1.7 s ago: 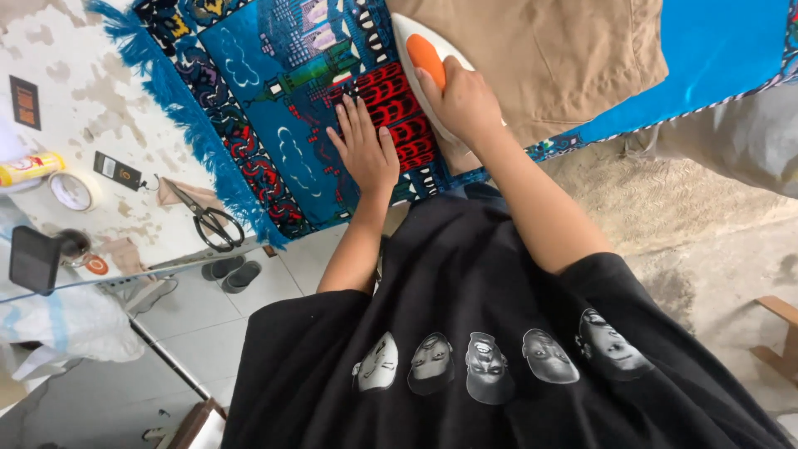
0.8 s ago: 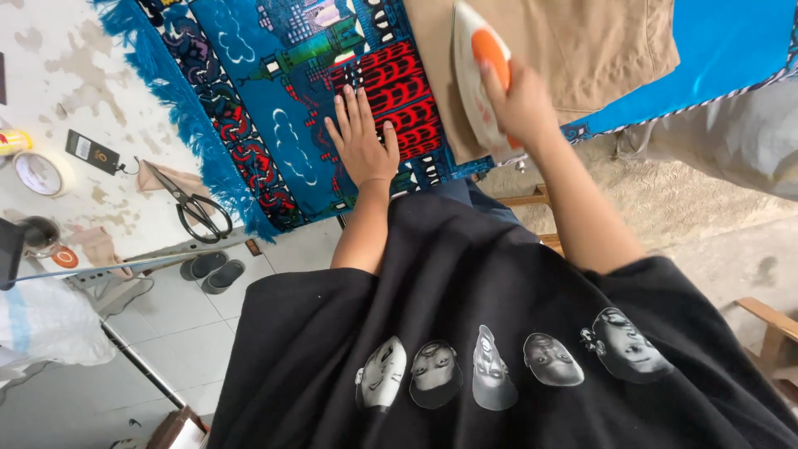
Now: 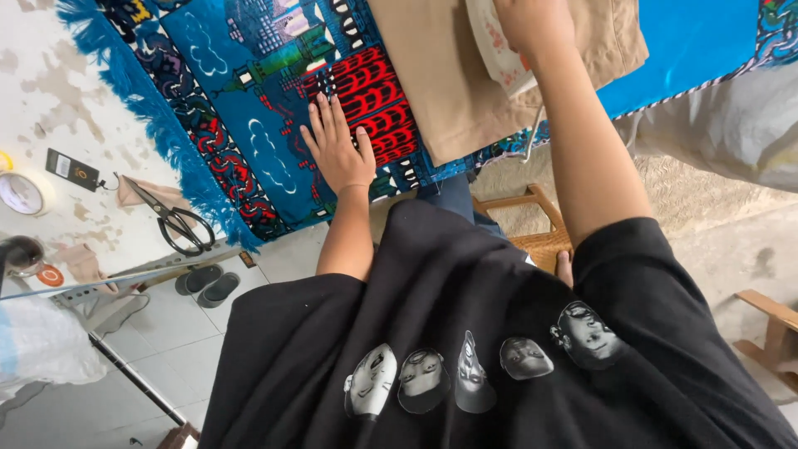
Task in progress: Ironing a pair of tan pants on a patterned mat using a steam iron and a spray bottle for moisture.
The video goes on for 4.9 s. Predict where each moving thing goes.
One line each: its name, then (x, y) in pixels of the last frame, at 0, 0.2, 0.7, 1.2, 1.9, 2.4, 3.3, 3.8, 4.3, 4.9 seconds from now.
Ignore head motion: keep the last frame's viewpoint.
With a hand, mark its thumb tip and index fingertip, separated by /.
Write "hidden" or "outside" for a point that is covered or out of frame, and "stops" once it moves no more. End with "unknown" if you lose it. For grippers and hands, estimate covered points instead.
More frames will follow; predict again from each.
white and orange iron: (501, 37) (531, 104) (525, 74) (486, 96) (517, 101) (471, 145) (530, 24) (584, 44) outside outside
left hand: (358, 126)/(334, 97) (359, 131)/(335, 102) (460, 126)/(449, 88) (443, 154)/(425, 121) (409, 154)/(388, 119) (409, 155)/(386, 118) (407, 150)/(386, 111) (437, 124)/(407, 87) (481, 118)/(465, 77) (482, 126)/(432, 89)
right hand: outside (541, 96)/(553, 117) (529, 63)/(543, 95) (481, 87)/(508, 114) (525, 86)/(531, 115) (468, 149)/(489, 155) (526, 11)/(556, 34) (581, 41)/(601, 55) outside outside

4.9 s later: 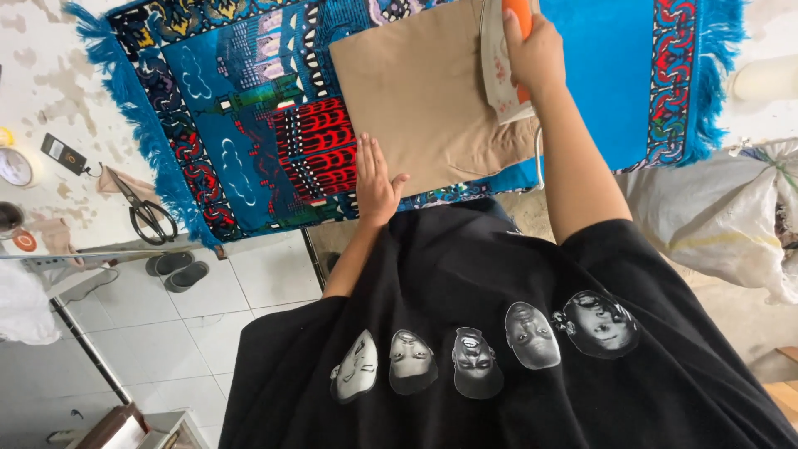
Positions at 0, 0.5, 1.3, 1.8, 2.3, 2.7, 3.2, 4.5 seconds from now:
white and orange iron: (505, 50) (516, 145) (533, 123) (539, 121) (551, 128) (544, 130) (562, 132) (567, 118)
left hand: (409, 176)/(374, 139) (406, 192)/(374, 158) (397, 192)/(376, 158) (400, 193)/(374, 159) (397, 188)/(373, 158) (472, 61)/(466, 29) (522, 9)/outside (458, 54)/(450, 16)
right hand: (509, 11)/(517, 41) (514, 146)/(530, 167) (537, 116)/(548, 134) (540, 110)/(554, 125) (571, 130)/(570, 151) (548, 125)/(560, 141) (572, 134)/(583, 158) (581, 101)/(582, 133)

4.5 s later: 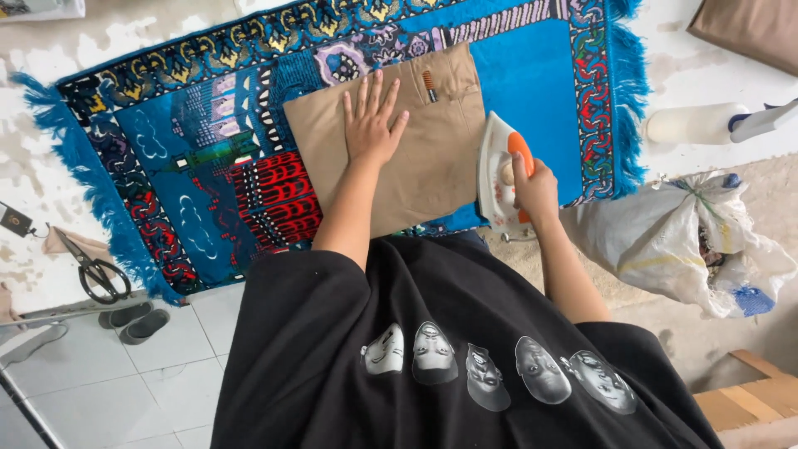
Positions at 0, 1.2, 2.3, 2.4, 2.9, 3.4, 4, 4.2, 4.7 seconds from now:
white and orange iron: (506, 168) (525, 140) (450, 191) (453, 189) (496, 190) (478, 165) (450, 182) (478, 184) (465, 187)
left hand: (406, 112)/(396, 78) (355, 167)/(321, 141) (369, 209)/(343, 179) (371, 210)/(343, 180) (371, 213)/(340, 186) (366, 230)/(341, 204) (362, 235)/(336, 216) stops
right hand: (516, 154)/(520, 180) (517, 129)/(532, 150) (444, 194)/(463, 200) (447, 187)/(470, 191) (498, 182)/(512, 194) (488, 185)/(496, 163) (474, 192)/(468, 179) (500, 194)/(496, 180) (486, 197)/(483, 184)

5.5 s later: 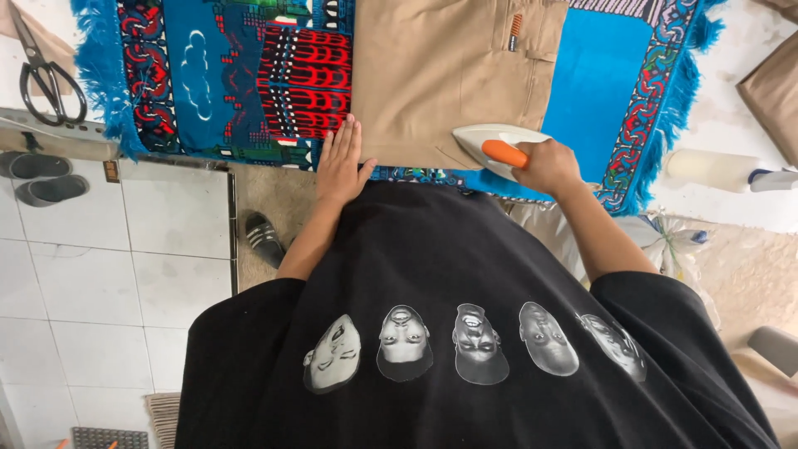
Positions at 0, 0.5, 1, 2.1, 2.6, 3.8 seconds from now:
white and orange iron: (501, 151) (503, 139) (507, 55) (643, 137) (636, 147) (636, 147)
left hand: (378, 158)/(359, 121) (376, 158)/(359, 120) (374, 156)/(360, 120) (374, 160)/(346, 123) (363, 140)/(346, 128) (351, 155)/(330, 122)
right hand: (514, 169)/(516, 156) (511, 158)/(518, 145) (514, 47)/(519, 38) (631, 141)/(641, 141) (589, 173)/(622, 192) (569, 177)/(611, 195)

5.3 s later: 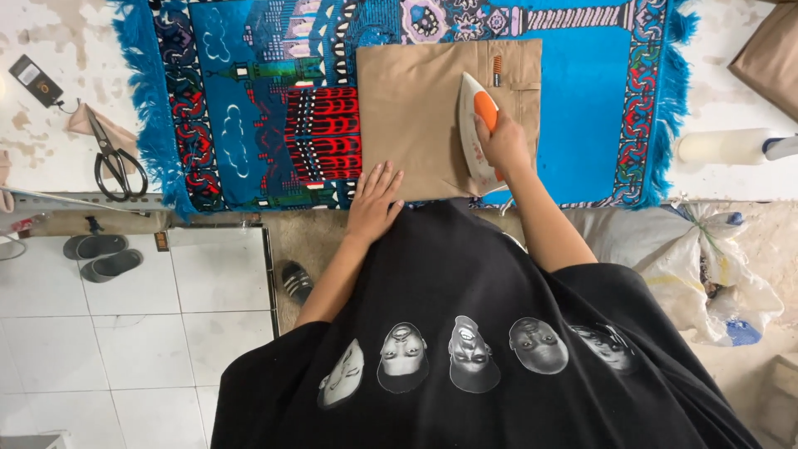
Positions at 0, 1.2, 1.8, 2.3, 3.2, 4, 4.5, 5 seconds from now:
white and orange iron: (480, 128) (479, 88) (498, 178) (468, 89) (674, 117) (651, 137) stops
left hand: (402, 201)/(403, 170) (397, 210)/(401, 173) (394, 214)/(402, 174) (392, 217)/(399, 176) (385, 190)/(370, 160) (380, 190)/(363, 183) (377, 192)/(367, 196) (376, 191)/(365, 198)
right hand: (472, 116)/(492, 126) (476, 68)/(491, 73) (492, 173)/(511, 180) (460, 70)/(472, 81) (669, 131)/(672, 143) (560, 182)/(572, 182) (516, 183)/(533, 181) (515, 182)/(532, 181)

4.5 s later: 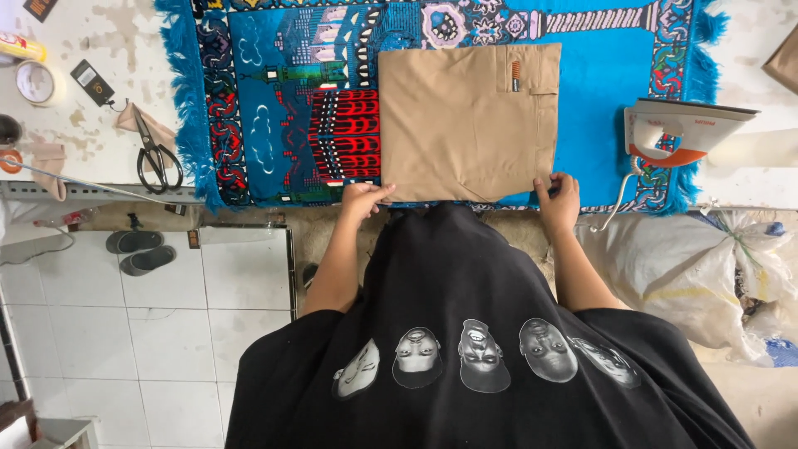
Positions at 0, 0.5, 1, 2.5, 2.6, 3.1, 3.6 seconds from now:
white and orange iron: (677, 132) (677, 132) (677, 132) (677, 127) (679, 120) (525, 161) (514, 162)
right hand: (535, 180)/(553, 178) (534, 179)/(552, 178) (536, 179)/(552, 178) (662, 146)/(672, 143) (666, 136)/(678, 135) (536, 163)/(546, 150) (511, 161)/(527, 152)

